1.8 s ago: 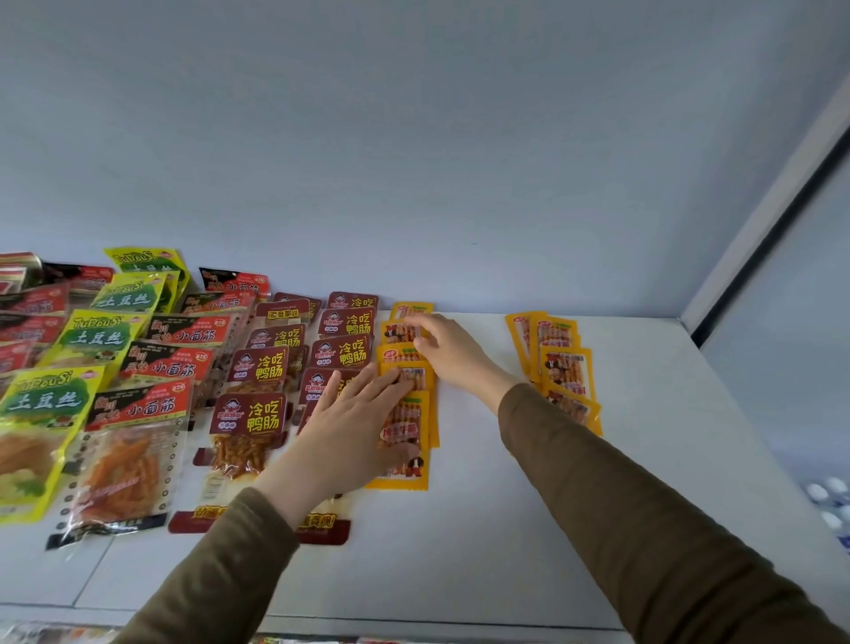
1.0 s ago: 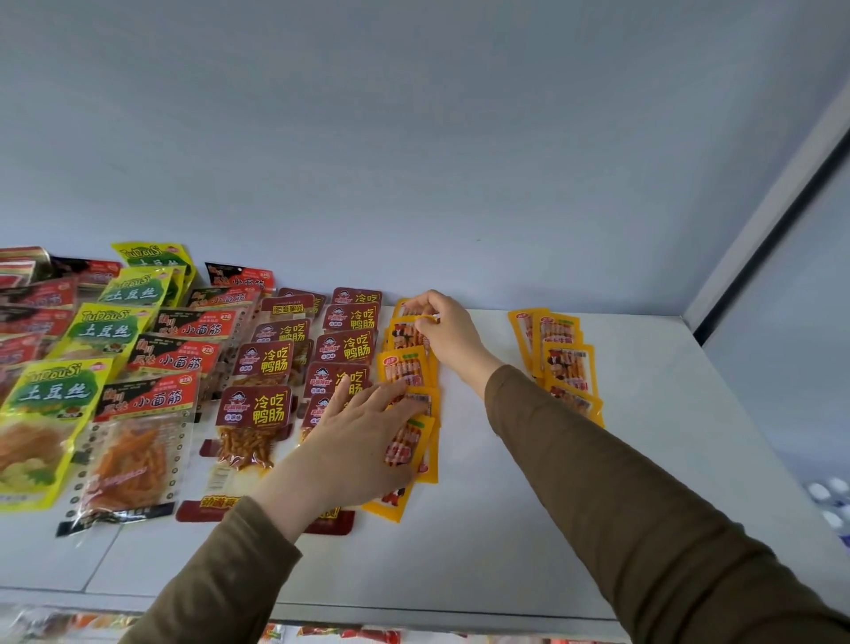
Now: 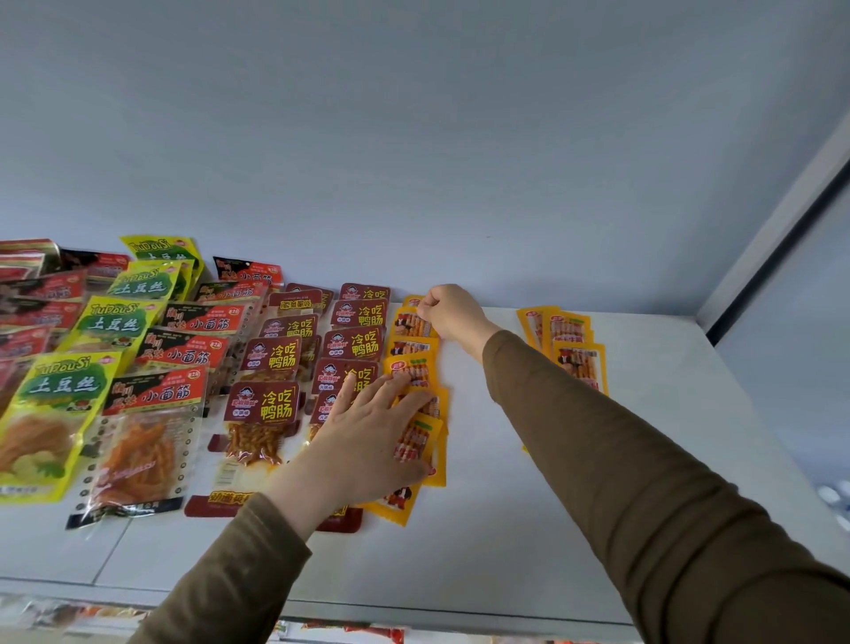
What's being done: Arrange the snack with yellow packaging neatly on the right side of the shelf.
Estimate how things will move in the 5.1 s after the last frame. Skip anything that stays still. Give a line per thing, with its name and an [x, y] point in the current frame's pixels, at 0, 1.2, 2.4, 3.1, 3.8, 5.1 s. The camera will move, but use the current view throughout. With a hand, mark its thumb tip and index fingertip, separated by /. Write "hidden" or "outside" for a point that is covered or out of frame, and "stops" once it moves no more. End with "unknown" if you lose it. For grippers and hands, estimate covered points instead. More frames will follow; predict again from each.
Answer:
row of yellow snack packets: [412, 348] [414, 362] [414, 362] [413, 369] [410, 358] [404, 356]
yellow snack packet: [405, 465] [409, 455] [418, 451] [418, 450] [406, 453] [418, 463]
bunch of yellow snack packets: [570, 348] [570, 348] [570, 348] [570, 348] [570, 348] [475, 359]
yellow snack packet: [585, 413] [585, 413] [585, 413] [585, 413] [585, 413] [488, 451]
left hand: [437, 459]/[435, 382] [424, 452]/[394, 370] [409, 450]/[403, 394] [411, 436]/[396, 381] [452, 427]/[442, 376] [509, 400]/[497, 349]
right hand: [422, 303]/[424, 315] [456, 352]/[454, 366] [444, 407]/[442, 410] [434, 392]/[446, 364] [423, 297]/[433, 284] [486, 320]/[485, 303]

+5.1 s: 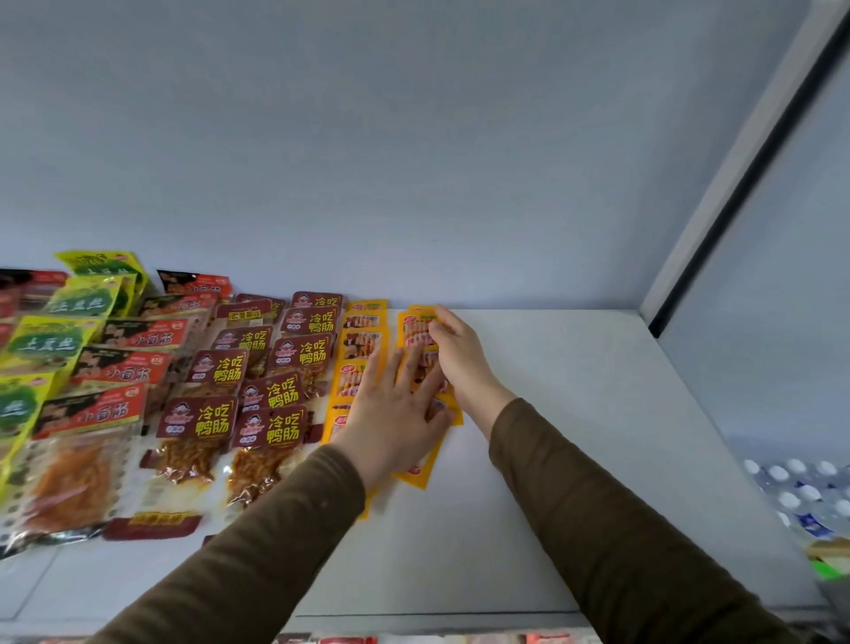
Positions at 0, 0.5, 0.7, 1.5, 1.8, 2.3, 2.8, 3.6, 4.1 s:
bunch of yellow snack packets: [424, 361] [427, 367] [428, 369] [428, 374] [428, 376] [426, 379] [420, 379] stops
yellow snack packet: [421, 451] [414, 459] [410, 480] [404, 506] [399, 530] stops
left hand: [455, 400]/[445, 351] [447, 385]/[425, 329] [445, 401]/[427, 347] [446, 403]/[434, 332] [445, 420]/[439, 345] [445, 423]/[442, 351] [435, 413]/[432, 341] [434, 412]/[432, 341] [425, 409]/[421, 341]
right hand: [435, 322]/[435, 305] [450, 322]/[446, 307] [456, 322]/[449, 310] [455, 323]/[458, 303] [458, 327]/[456, 306] [407, 318]/[440, 310] [438, 320]/[444, 334] [414, 329]/[418, 328] [412, 329]/[412, 319]

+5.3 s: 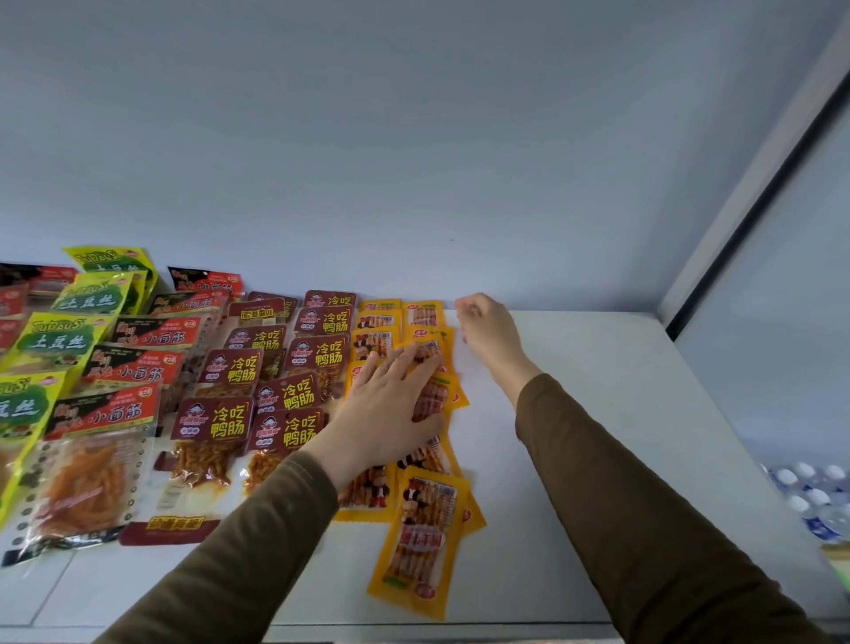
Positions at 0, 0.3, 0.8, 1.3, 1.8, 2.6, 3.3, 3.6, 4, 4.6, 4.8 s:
yellow snack packet: [420, 540] [420, 540] [420, 540] [420, 540] [427, 538] [430, 483] [447, 461] [441, 437] [444, 437] [436, 447] [437, 447]
left hand: [445, 409]/[439, 350] [449, 409]/[441, 350] [440, 400]/[433, 336] [435, 413]/[415, 357] [459, 575]/[462, 492] [448, 496]/[448, 446] [473, 473]/[461, 411] [469, 444]/[453, 389] [461, 440]/[440, 383] [455, 445]/[438, 383] [454, 444]/[421, 374]
right hand: [462, 302]/[456, 309] [445, 324]/[442, 314] [467, 315]/[457, 306] [465, 349]/[462, 339] [427, 443]/[430, 416] [455, 379]/[461, 365] [453, 341]/[447, 349] [447, 326]/[432, 330] [469, 362]/[459, 353] [465, 372]/[457, 363] [484, 361]/[472, 347]

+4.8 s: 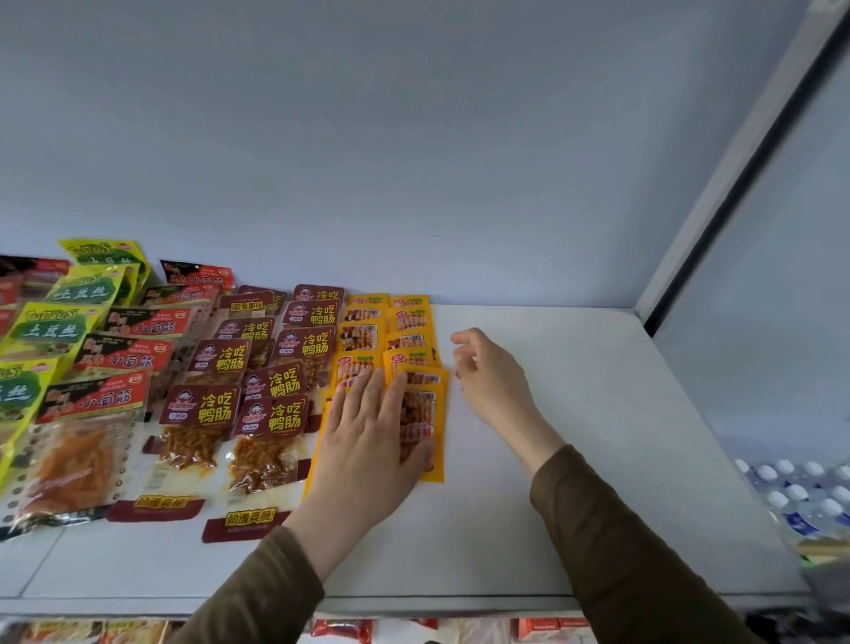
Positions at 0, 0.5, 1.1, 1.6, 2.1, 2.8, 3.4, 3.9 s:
yellow snack packet: [417, 432] [418, 441] [416, 446] [419, 447] [434, 450] stops
left hand: [433, 429]/[403, 363] [436, 442]/[404, 370] [433, 419]/[412, 358] [453, 411]/[434, 358] [457, 399]/[436, 346] [388, 345]/[375, 310] [353, 466]/[358, 406] [365, 482]/[365, 423]
right hand: [465, 351]/[454, 339] [455, 350]/[442, 340] [435, 345]/[439, 324] [397, 328]/[389, 317] [425, 311]/[407, 298] [407, 334]/[405, 309] [421, 443]/[413, 390] [406, 455]/[413, 397]

